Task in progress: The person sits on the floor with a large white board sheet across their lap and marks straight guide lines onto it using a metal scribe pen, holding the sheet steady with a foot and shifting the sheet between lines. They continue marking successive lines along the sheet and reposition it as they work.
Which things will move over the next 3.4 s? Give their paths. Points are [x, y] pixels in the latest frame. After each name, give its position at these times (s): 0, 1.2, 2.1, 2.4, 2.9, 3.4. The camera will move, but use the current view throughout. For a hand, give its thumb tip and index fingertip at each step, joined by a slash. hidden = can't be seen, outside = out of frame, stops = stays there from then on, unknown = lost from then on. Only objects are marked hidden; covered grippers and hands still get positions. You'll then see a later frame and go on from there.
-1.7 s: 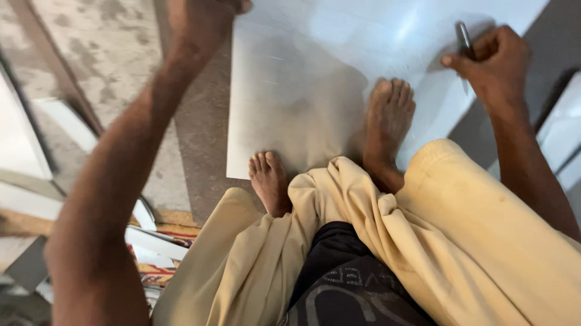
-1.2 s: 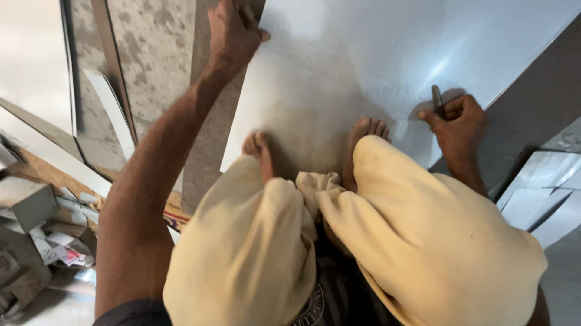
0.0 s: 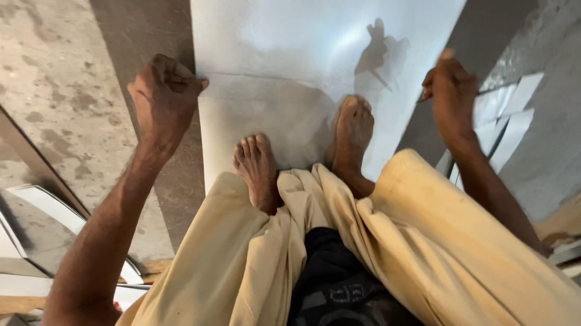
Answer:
metal scribe pen: hidden [247, 37] [376, 93] [438, 106] [424, 129] [444, 128]
left hand: [203, 83]/[186, 78] [262, 130]/[264, 78] [270, 142]/[265, 86] [269, 143]/[264, 88] [272, 141]/[266, 88] [247, 124]/[251, 79]
right hand: [432, 66]/[426, 87] [215, 51]/[228, 49] [346, 88]/[348, 86] [407, 99]/[418, 105] [405, 110]/[416, 121] [423, 110]/[427, 122]

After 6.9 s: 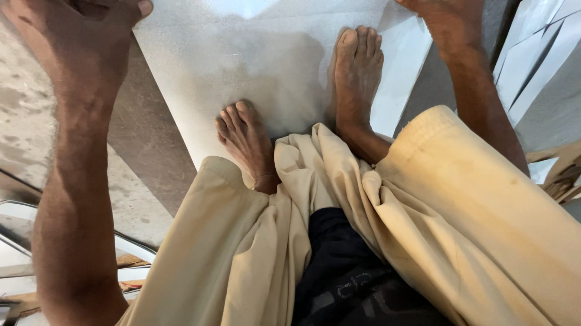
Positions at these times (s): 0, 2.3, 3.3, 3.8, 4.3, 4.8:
metal scribe pen: hidden outside outside outside outside [447, 20]
narrow sheet-metal guide strip: [281, 9] hidden outside stops
left hand: [119, 5]/[118, 25] outside [219, 34]/outside [223, 40]/outside [234, 54]/outside [233, 55]/outside
right hand: outside outside outside outside outside outside/[436, 12]

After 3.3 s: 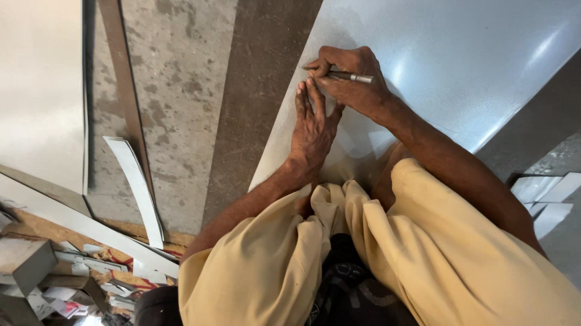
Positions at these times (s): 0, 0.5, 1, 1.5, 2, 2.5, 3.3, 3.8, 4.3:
metal scribe pen: [339, 74] [426, 124] [509, 169] [465, 184] [496, 178] [460, 134] [490, 144] [487, 139] [491, 129]
narrow sheet-metal guide strip: [386, 120] [386, 120] [386, 120] [386, 120] [386, 120] [374, 116] [400, 95] [406, 90] [402, 85]
left hand: [324, 124]/[339, 92] [324, 129]/[342, 96] [326, 139]/[340, 101] [325, 139]/[339, 102] [307, 114]/[325, 81] [292, 96]/[297, 73] unknown
right hand: [313, 73]/[322, 74] [396, 113]/[404, 115] [480, 154]/[492, 164] [454, 162]/[460, 176] [487, 160]/[483, 169] [436, 149]/[461, 138] [472, 129]/[485, 132] [470, 123]/[484, 126] [469, 120]/[482, 120]

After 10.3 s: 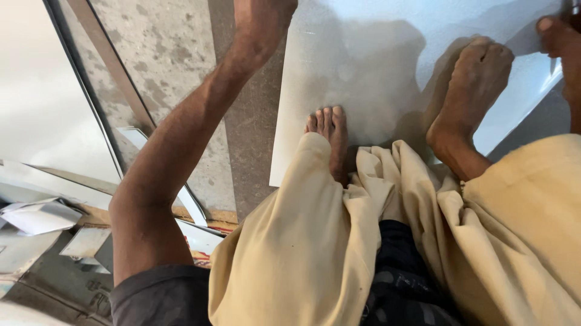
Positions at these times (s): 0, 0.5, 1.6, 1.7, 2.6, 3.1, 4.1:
metal scribe pen: [567, 27] [572, 11] outside outside outside outside outside
narrow sheet-metal guide strip: [422, 14] [423, 8] outside stops
right hand: [533, 15]/[525, 22] [545, 22]/[567, 4] outside outside outside outside outside

